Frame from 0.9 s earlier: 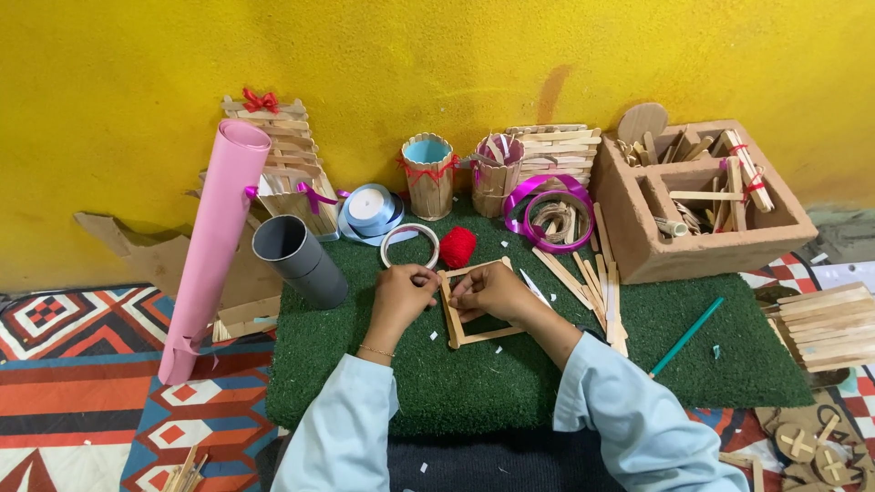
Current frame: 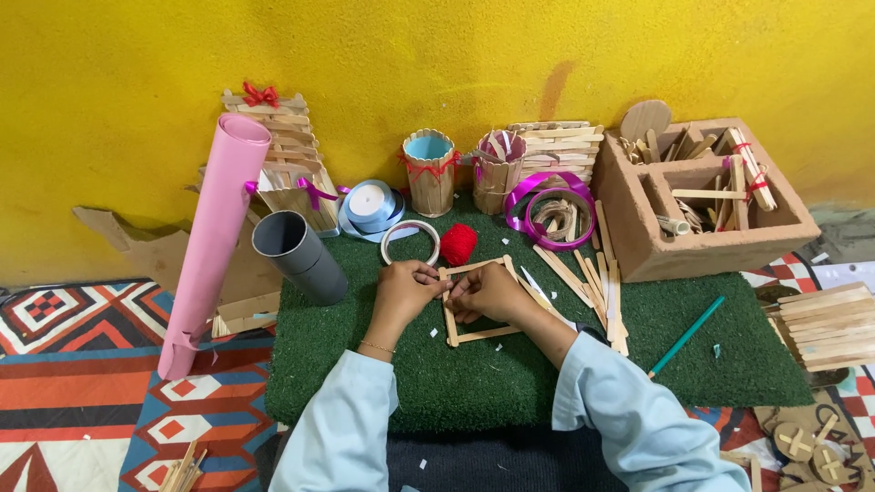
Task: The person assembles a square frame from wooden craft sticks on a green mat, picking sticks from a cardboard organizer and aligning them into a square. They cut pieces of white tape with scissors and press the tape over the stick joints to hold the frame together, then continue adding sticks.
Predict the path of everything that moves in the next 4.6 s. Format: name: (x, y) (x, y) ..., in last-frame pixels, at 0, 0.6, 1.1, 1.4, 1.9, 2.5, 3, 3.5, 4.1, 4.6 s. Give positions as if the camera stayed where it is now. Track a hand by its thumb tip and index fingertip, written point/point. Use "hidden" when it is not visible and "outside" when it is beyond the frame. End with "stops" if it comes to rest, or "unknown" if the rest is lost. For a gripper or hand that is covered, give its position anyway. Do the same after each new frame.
square craft stick frame: (484, 301) (483, 301) (484, 306) (483, 288) (464, 252) (465, 260) (464, 266) (446, 240) (485, 258) (479, 310)
left hand: (448, 290)/(434, 279) (446, 289)/(433, 280) (440, 277)/(439, 273) (443, 263)/(436, 253) (432, 253)/(422, 249) (427, 252)/(420, 252) (425, 251)/(422, 250) (388, 237)/(388, 245) (456, 284)/(444, 255) (443, 286)/(441, 272)
right hand: (455, 305)/(454, 301) (452, 308)/(455, 307) (453, 304)/(456, 303) (449, 293)/(453, 287) (448, 291)/(440, 275) (496, 230)/(497, 225) (491, 232)/(494, 230) (477, 241)/(481, 219) (519, 220)/(512, 216) (494, 264)/(490, 263)

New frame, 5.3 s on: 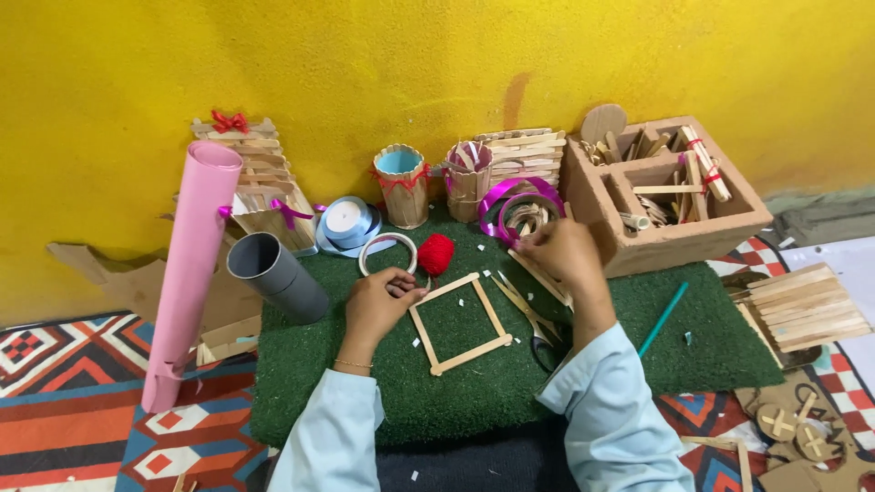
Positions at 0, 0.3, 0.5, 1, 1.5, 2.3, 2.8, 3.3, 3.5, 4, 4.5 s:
wooden craft stick: hidden hidden hidden hidden hidden hidden (480, 241) (432, 279) (431, 281) (471, 241) (488, 249)
left hand: (420, 299)/(413, 287) (415, 293)/(411, 285) (417, 292)/(413, 286) (416, 290)/(415, 286) (415, 291)/(414, 287) (415, 291)/(414, 287) (414, 281)/(413, 280) (417, 272)/(416, 264) (415, 270)/(415, 267) (401, 259)/(409, 263) (416, 259)/(421, 263)
right hand: (521, 254)/(530, 252) (535, 279)/(538, 268) (523, 277)/(524, 268) (528, 266)/(522, 258) (536, 241)/(529, 233) (529, 237)/(529, 233) (511, 259)/(505, 252) (468, 312)/(462, 299) (467, 315)/(459, 301) (502, 263)/(499, 254) (624, 225)/(612, 211)

